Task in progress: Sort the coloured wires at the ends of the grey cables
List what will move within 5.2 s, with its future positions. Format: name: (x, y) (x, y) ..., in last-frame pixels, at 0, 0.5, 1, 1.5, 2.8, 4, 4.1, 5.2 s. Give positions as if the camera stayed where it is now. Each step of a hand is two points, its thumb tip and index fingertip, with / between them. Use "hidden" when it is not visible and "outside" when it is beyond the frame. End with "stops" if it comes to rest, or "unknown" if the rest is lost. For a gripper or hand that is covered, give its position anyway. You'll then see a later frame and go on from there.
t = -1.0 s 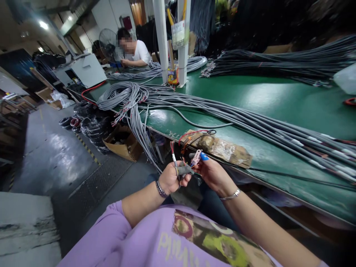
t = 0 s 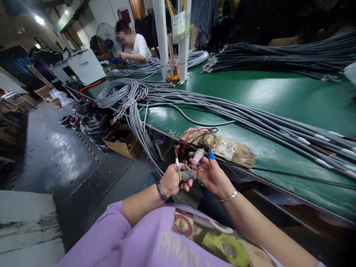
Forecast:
left hand: (195, 172)/(190, 175) (195, 170)/(191, 175) (193, 168)/(189, 172) (194, 171)/(190, 177) (192, 169)/(189, 175) stops

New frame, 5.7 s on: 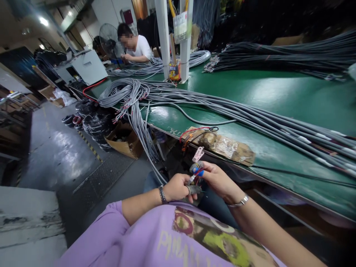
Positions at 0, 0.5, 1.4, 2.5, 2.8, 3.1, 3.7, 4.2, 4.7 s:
grey cable with coloured wire ends: (192, 179) (182, 171) (181, 165) (182, 170) (182, 171) (185, 171) (182, 169) stops
left hand: (205, 188)/(195, 190) (192, 169)/(187, 174) (190, 163)/(187, 169) (192, 169)/(189, 173) (193, 171)/(188, 175) (197, 176)/(192, 179) (190, 168)/(187, 173) (194, 164)/(190, 169) (192, 165)/(188, 170)
right hand: (194, 170)/(194, 170) (195, 173)/(195, 175) (201, 154)/(197, 161) (197, 162)/(190, 166) (190, 168)/(190, 169) (190, 169)/(192, 171) (203, 156)/(196, 161) (205, 149)/(193, 155) (209, 148)/(198, 154)

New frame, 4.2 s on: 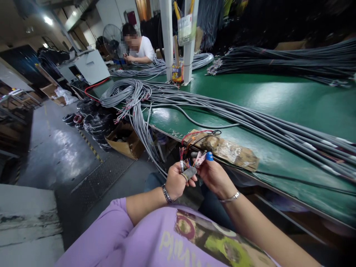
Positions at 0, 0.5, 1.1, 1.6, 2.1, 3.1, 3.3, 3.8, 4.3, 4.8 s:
grey cable with coloured wire ends: (186, 169) (185, 171) (182, 174) (189, 193) (190, 195) (185, 183) (187, 181) (187, 175) (188, 171) (191, 171)
left hand: (196, 168)/(192, 173) (194, 169)/(190, 173) (192, 175)/(197, 179) (201, 199)/(197, 197) (199, 199)/(192, 202) (193, 184)/(188, 190) (195, 183)/(189, 188) (194, 176)/(187, 182) (195, 173)/(188, 176) (200, 174)/(192, 178)
right hand: (208, 153)/(195, 159) (212, 152)/(200, 158) (206, 171)/(204, 171) (195, 191)/(197, 190) (195, 194)/(194, 193) (192, 180)/(190, 178) (191, 176)/(192, 178) (197, 172)/(192, 172) (207, 153)/(197, 160) (208, 151)/(197, 157)

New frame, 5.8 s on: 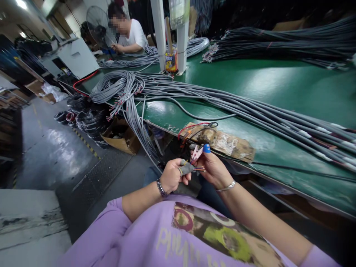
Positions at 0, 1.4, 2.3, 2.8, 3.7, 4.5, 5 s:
left hand: (196, 165)/(189, 172) (197, 166)/(191, 172) (198, 171)/(192, 176) (193, 165)/(189, 170) (192, 165)/(190, 171) (196, 173)/(191, 178) (192, 167)/(190, 174)
right hand: (206, 144)/(194, 149) (203, 147)/(198, 155) (202, 147)/(196, 152) (202, 147)/(196, 152) (206, 147)/(198, 153) (191, 169)/(192, 169) (190, 165)/(191, 166)

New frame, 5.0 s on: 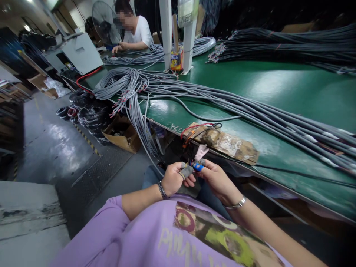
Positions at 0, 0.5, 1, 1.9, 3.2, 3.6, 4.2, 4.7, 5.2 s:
left hand: (194, 167)/(192, 174) (192, 164)/(190, 171) (198, 164)/(194, 171) (194, 166)/(192, 173) (199, 174)/(194, 179) (192, 166)/(187, 172) (195, 169)/(190, 175) (193, 167)/(189, 174) (195, 166)/(190, 173)
right hand: (193, 165)/(194, 166) (208, 154)/(202, 161) (207, 148)/(199, 156) (209, 150)/(200, 157) (194, 166)/(196, 170) (196, 166)/(198, 171) (196, 164)/(195, 168) (193, 164)/(193, 166) (204, 151)/(198, 157)

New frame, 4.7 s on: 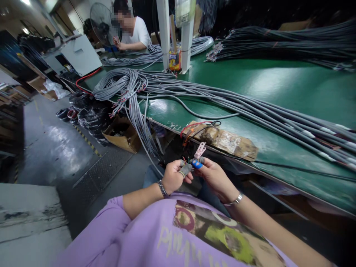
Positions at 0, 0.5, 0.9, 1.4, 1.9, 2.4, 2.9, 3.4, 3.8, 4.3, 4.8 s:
left hand: (193, 164)/(189, 172) (195, 163)/(190, 170) (199, 161)/(193, 167) (196, 164)/(192, 170) (194, 159)/(191, 167) (194, 163)/(190, 170) (200, 171)/(193, 177) (197, 162)/(192, 169) (197, 160)/(193, 167) (198, 161)/(193, 167) (196, 166)/(192, 171)
right hand: (193, 162)/(194, 164) (203, 149)/(198, 155) (207, 142)/(197, 151) (210, 142)/(199, 150) (205, 144)/(197, 150) (206, 150)/(197, 159) (197, 164)/(198, 166) (204, 147)/(197, 154) (206, 147)/(198, 154) (209, 144)/(198, 151) (193, 162)/(192, 162)

